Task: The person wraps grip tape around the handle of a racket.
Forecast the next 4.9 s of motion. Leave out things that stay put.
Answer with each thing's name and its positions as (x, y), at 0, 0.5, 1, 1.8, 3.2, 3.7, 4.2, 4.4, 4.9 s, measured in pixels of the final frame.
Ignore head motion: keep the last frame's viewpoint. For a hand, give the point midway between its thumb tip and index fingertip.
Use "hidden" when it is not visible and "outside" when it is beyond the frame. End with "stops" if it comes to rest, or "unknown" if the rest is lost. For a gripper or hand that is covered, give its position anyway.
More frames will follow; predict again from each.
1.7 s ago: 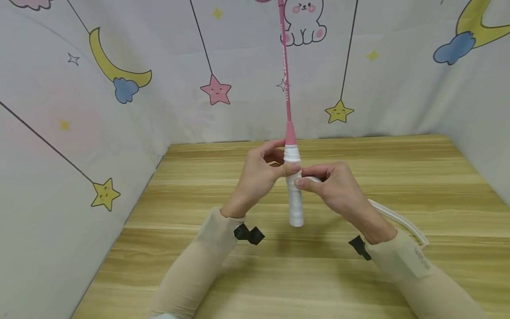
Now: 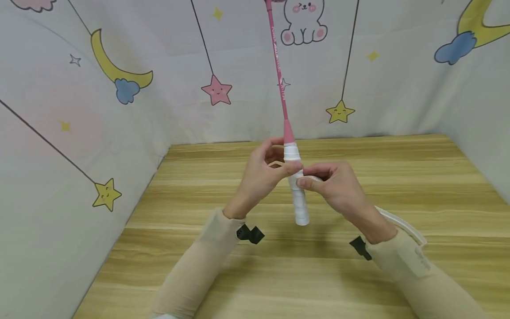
white grip tape: (384, 214) (384, 213) (391, 219) (329, 205) (313, 178) (310, 177) (330, 204) (332, 208) (311, 178)

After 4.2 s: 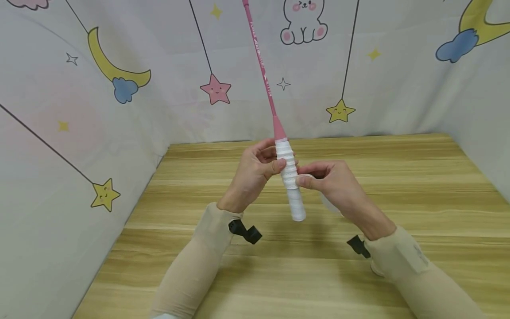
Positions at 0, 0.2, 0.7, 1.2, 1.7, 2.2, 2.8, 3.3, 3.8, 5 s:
pink badminton racket: (279, 129) (279, 129) (283, 128) (284, 132) (280, 132) (277, 129) (291, 127) (288, 128) (282, 127) (288, 122)
white grip tape: (330, 205) (333, 209) (311, 178) (307, 181) (304, 181) (337, 213) (330, 207) (308, 179) (306, 176) (339, 220)

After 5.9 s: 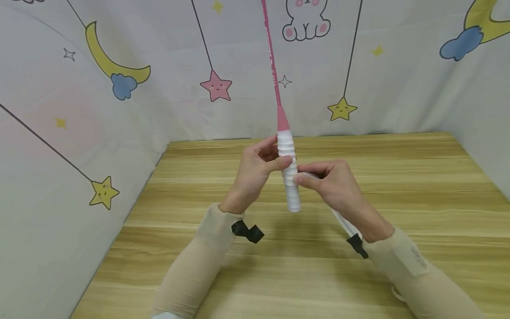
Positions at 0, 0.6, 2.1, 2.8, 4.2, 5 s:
white grip tape: (345, 223) (346, 225) (348, 230) (346, 231) (347, 235) (349, 243)
left hand: (285, 147) (285, 148) (290, 153) (285, 152) (292, 157) (289, 158)
right hand: (288, 174) (290, 175) (290, 176) (289, 177) (286, 178) (290, 187)

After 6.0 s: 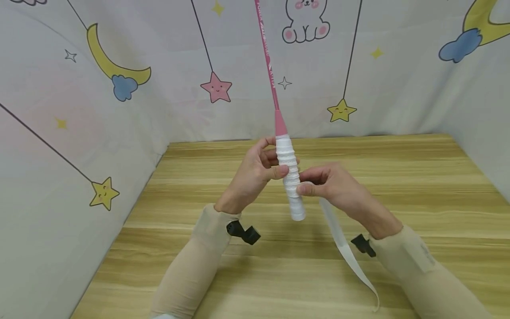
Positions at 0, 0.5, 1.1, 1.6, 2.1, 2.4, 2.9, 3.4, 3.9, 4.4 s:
white grip tape: (339, 237) (328, 239) (327, 236) (328, 234) (331, 234) (324, 234) (326, 232) (328, 229) (326, 226) (324, 226)

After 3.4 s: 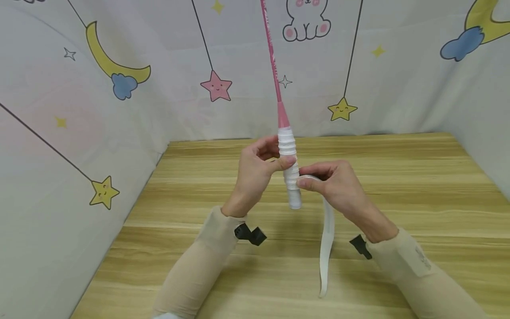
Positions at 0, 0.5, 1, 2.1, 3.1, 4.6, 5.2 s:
white grip tape: (328, 229) (327, 225) (324, 225) (324, 225) (320, 220) (320, 216) (320, 214)

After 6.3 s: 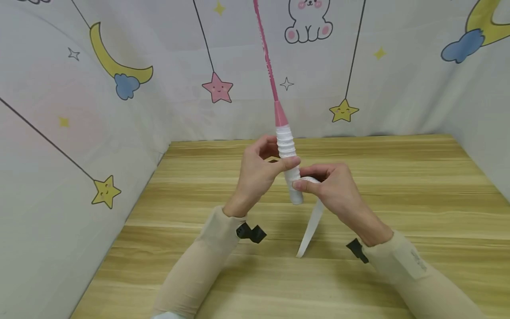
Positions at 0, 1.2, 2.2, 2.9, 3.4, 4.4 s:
white grip tape: (317, 211) (322, 206) (318, 203) (321, 204) (321, 203) (313, 182)

